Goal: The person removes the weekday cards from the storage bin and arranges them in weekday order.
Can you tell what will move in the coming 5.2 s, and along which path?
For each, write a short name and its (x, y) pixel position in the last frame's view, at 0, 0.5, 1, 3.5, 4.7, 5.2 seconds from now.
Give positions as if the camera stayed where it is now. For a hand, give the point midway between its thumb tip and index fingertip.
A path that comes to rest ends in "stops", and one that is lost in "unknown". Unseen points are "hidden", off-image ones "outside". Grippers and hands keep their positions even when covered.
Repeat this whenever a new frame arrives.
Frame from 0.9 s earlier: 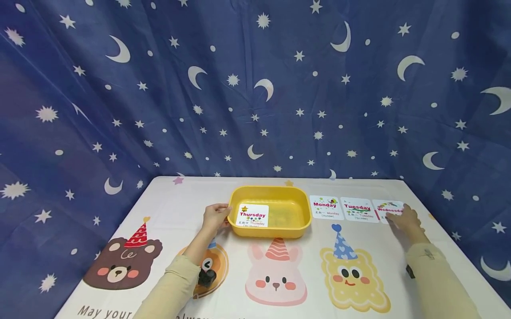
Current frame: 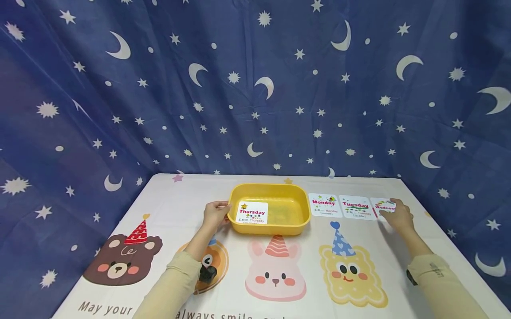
right hand: (387, 205) (371, 200) (327, 196) (263, 211) (267, 204) unknown

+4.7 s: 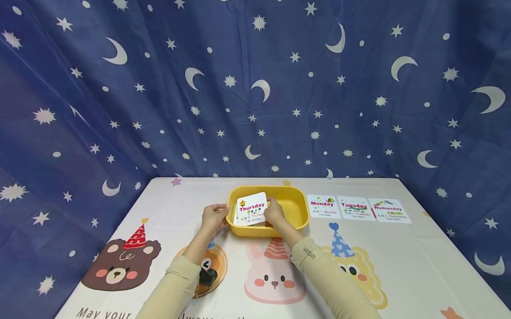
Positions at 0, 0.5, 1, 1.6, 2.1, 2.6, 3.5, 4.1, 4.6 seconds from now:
Thursday card: (251, 209) (252, 206) (253, 203) (259, 201) (267, 204) (281, 208) (312, 226) (332, 232) (330, 235)

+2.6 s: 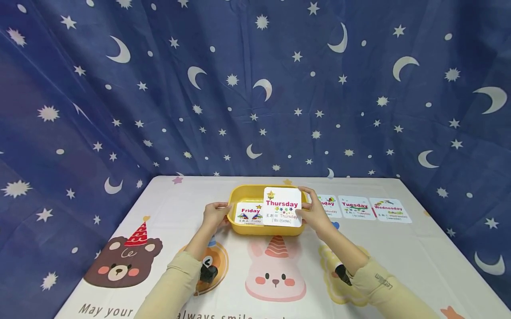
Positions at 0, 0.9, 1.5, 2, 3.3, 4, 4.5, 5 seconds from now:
Thursday card: (283, 206) (314, 225) (333, 231) stops
right hand: (298, 199) (329, 216) (346, 224) (339, 227) (327, 211) (284, 202) unknown

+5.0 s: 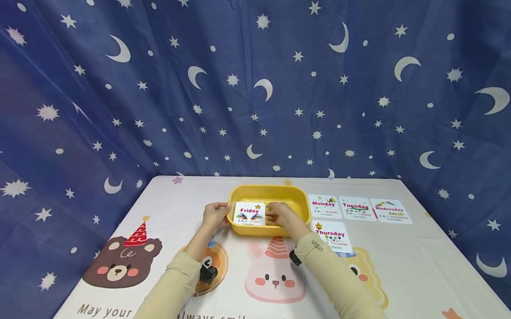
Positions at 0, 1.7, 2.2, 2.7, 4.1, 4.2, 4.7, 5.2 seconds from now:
Friday card: hidden hidden hidden hidden (277, 204) (280, 205) (292, 211) (313, 216)

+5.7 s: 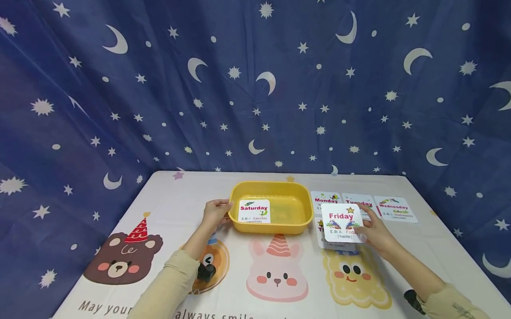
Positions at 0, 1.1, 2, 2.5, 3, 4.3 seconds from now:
Friday card: (343, 222) (372, 234) stops
right hand: (356, 216) (381, 227) (379, 231) (382, 236) unknown

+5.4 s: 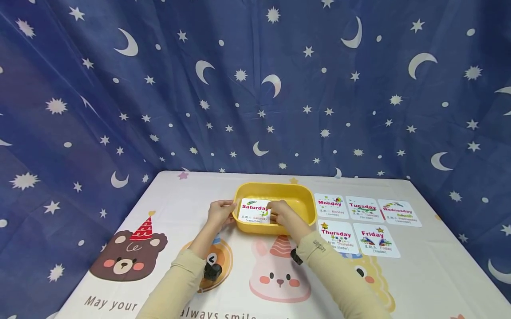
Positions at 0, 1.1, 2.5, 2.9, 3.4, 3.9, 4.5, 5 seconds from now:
Saturday card: (255, 211) (256, 209) (268, 206) (273, 204) (283, 203) (299, 207) (318, 217) (349, 225)
right hand: (271, 206) (270, 206) (279, 198) (285, 194) (295, 194) (310, 197) (330, 207) (357, 215)

